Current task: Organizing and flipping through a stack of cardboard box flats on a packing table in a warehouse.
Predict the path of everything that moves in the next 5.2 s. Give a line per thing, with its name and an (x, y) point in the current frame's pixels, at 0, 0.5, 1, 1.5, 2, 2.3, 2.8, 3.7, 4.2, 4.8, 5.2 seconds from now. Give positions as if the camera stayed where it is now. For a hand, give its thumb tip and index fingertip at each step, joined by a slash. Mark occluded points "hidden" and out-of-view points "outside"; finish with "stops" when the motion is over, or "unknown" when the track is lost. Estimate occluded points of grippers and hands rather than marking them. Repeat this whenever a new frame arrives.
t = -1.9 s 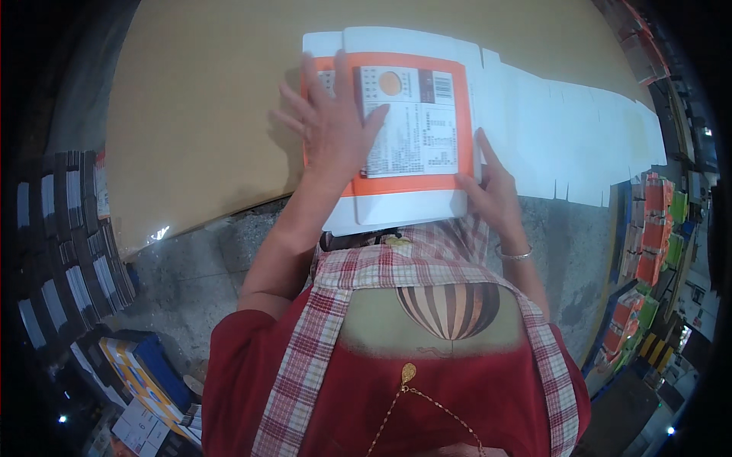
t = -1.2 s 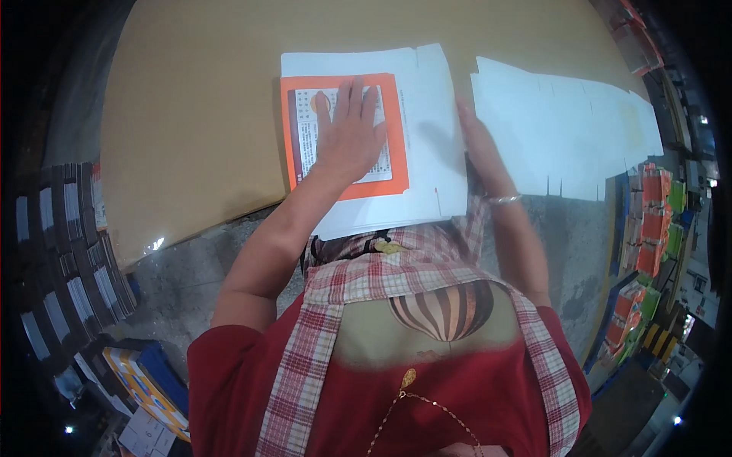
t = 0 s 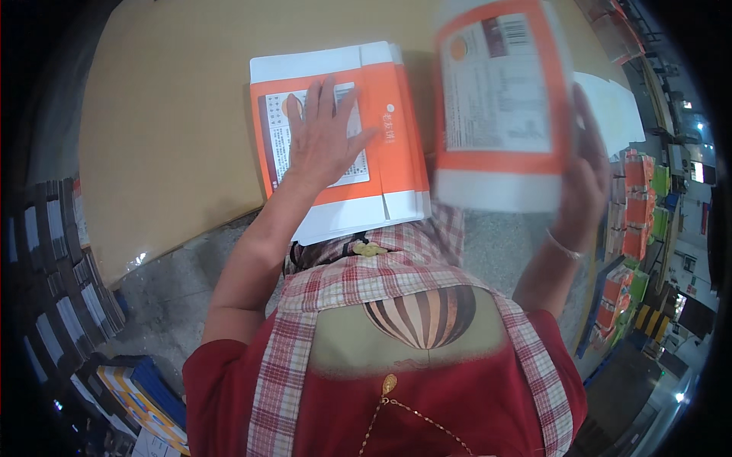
orange and white box flat: (503, 109) (384, 139) (345, 142) (342, 144) (330, 140) (337, 140) (337, 140) (337, 140) (337, 140) hidden hidden
orange and white box flat: (609, 112) (609, 112) (609, 112) (609, 112) (609, 112) (609, 112) (556, 107) (390, 120) (364, 113) (349, 136) (351, 140)
left hand: (370, 128)/(353, 88) (335, 102)/(313, 81) (283, 130)/(278, 92) (343, 131)/(325, 93) (334, 139)/(352, 109) (332, 137)/(347, 108) (333, 136)/(345, 109) (281, 99)/(316, 96) (308, 101)/(329, 105) (295, 124)/(277, 71) (357, 124)/(340, 85)
right hand: (571, 159)/(574, 96) (443, 161)/(453, 124) (369, 168)/(388, 126) (425, 99)/(407, 76) (393, 237)/(388, 194) (508, 149)/(531, 117) (546, 131)/(551, 80) (410, 171)/(394, 96) (432, 155)/(417, 102) (386, 163)/(411, 109) (436, 117)/(463, 82)

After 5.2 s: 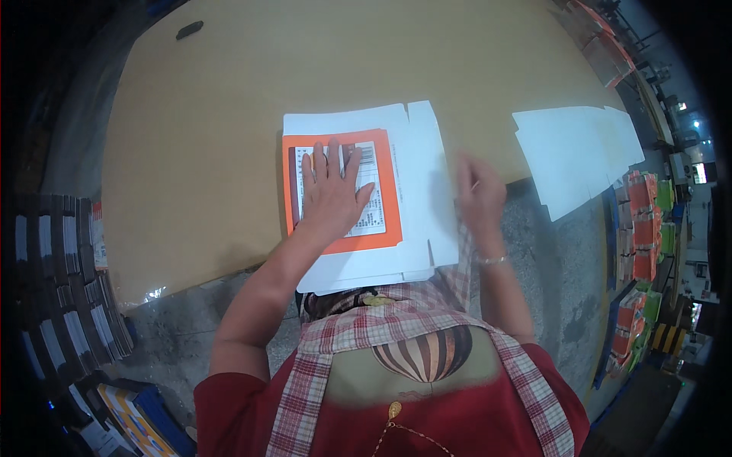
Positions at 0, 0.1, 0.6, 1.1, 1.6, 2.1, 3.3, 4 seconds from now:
orange and white box flat: (366, 197) (366, 196) (355, 200) (338, 202) (338, 202) (338, 202) hidden hidden
orange and white box flat: (564, 158) (564, 158) (564, 158) (559, 156) (437, 168) (395, 183) (351, 198) (352, 198)
left hand: (371, 183)/(355, 146) (369, 186)/(354, 149) (372, 190)/(379, 158) (367, 191)/(375, 164) (335, 169)/(331, 140) (360, 179)/(326, 138) (377, 194)/(381, 162) (377, 191)/(380, 161)
right hand: (443, 174)/(466, 138) (448, 160)/(464, 133) (383, 247)/(396, 196) (539, 201)/(532, 165) (503, 196)/(510, 146) (434, 217)/(453, 174) (389, 253)/(399, 205) (553, 171)/(542, 132)

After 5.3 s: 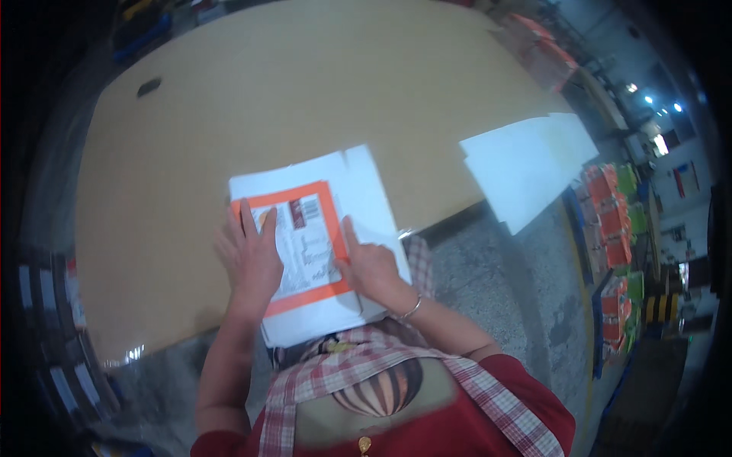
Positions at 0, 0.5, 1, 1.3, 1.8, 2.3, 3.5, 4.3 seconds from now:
orange and white box flat: (518, 169) (518, 169) (518, 169) (518, 169) (430, 176) (341, 236) (313, 252) (315, 244)
orange and white box flat: hidden hidden hidden hidden (510, 178) (510, 178) (510, 178) (523, 164)
left hand: (267, 238)/(269, 203) (315, 236)/(297, 204) (326, 242)/(330, 215) (323, 242)/(327, 217) (324, 236)/(326, 210) (310, 219)/(277, 190) (320, 231)/(322, 200) (321, 236)/(331, 211)
right hand: (337, 264)/(352, 217) (354, 199)/(335, 179) (407, 272)/(392, 257) (490, 229)/(492, 187) (509, 200)/(505, 147) (390, 257)/(402, 215) (340, 270)/(351, 226) (501, 213)/(493, 188)

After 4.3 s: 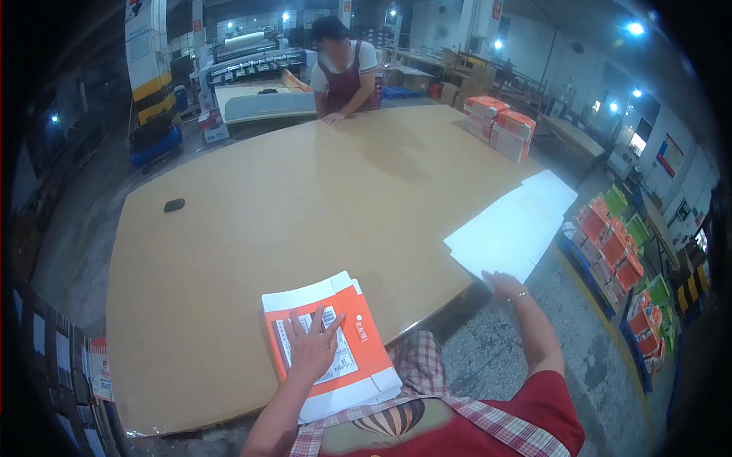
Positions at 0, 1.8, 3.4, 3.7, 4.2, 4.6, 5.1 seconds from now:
orange and white box flat: (500, 240) (336, 342) (323, 344) (323, 344) (323, 344) (323, 344) hidden
orange and white box flat: hidden (493, 250) (494, 252) (494, 248) (410, 293) (357, 331) (355, 335)
left hand: (334, 339)/(340, 317) (340, 335)/(327, 308) (328, 331)/(326, 308) (328, 331)/(326, 307) (295, 315)/(301, 299) (297, 314)/(294, 299) (292, 325)/(269, 294)
right hand: (494, 289)/(482, 270) (373, 301)/(363, 285) (485, 292)/(473, 268) (491, 281)/(479, 261) (417, 315)/(430, 266) (375, 356)/(387, 318) (366, 366)/(379, 321)

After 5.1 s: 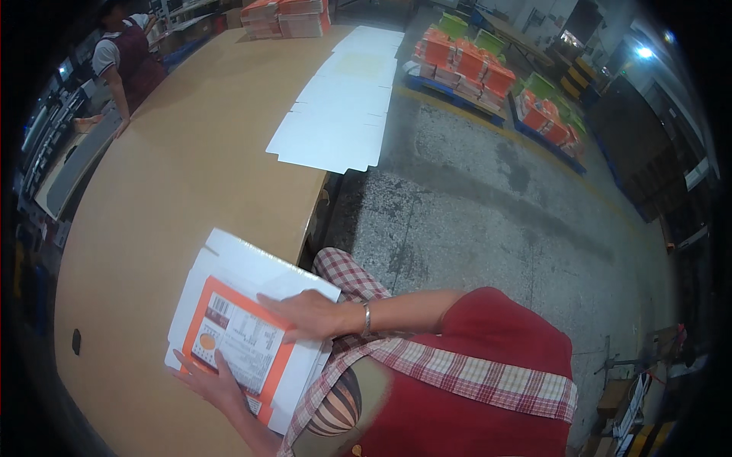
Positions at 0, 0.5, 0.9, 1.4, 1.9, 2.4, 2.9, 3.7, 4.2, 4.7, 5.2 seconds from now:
orange and white box flat: (249, 331) (250, 335) (247, 358) (242, 348) (226, 345) (238, 342) (238, 342) (238, 342) (238, 342) hidden hidden
orange and white box flat: (328, 134) (328, 134) (328, 134) (328, 134) (328, 134) (328, 134) (326, 134) (245, 304) (252, 304) (248, 330) (226, 324)
left hand: (209, 359)/(170, 355) (243, 334)/(209, 326) (246, 329)/(213, 321) (238, 340)/(221, 321) (225, 338)/(206, 324) (224, 341)/(205, 324) (235, 332)/(213, 318) (193, 345)/(191, 335) (208, 351)/(170, 342) (209, 328)/(186, 309) (208, 312)/(186, 304)
right hand: (288, 343)/(262, 294) (270, 264)/(269, 259) (243, 338)/(216, 302) (298, 386)/(266, 354) (279, 385)/(247, 370) (317, 204)/(305, 164) (324, 175)/(316, 168) (267, 312)/(240, 286) (274, 316)/(254, 281) (280, 351)/(248, 317) (283, 342)/(266, 330)

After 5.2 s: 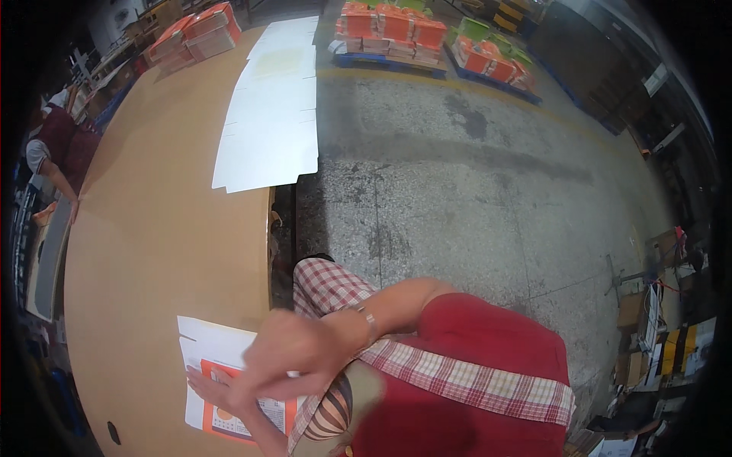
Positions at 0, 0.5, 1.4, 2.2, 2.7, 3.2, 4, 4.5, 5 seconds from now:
orange and white box flat: (229, 379) (245, 383) (240, 382) (238, 382) (235, 383) (232, 383) (207, 425) (223, 441) (223, 441)
orange and white box flat: (267, 146) (267, 146) (267, 146) (267, 146) (267, 146) (267, 146) (261, 141) (194, 283) (224, 329)
left hand: (211, 368)/(188, 367) (212, 369)/(190, 366) (213, 371)/(191, 367) (212, 371)/(191, 368) (213, 371)/(191, 367) (214, 371)/(192, 367) (217, 368)/(194, 364) (198, 382)/(190, 370) (180, 393)/(188, 360)
right hand: (279, 401)/(258, 395) outside outside unknown

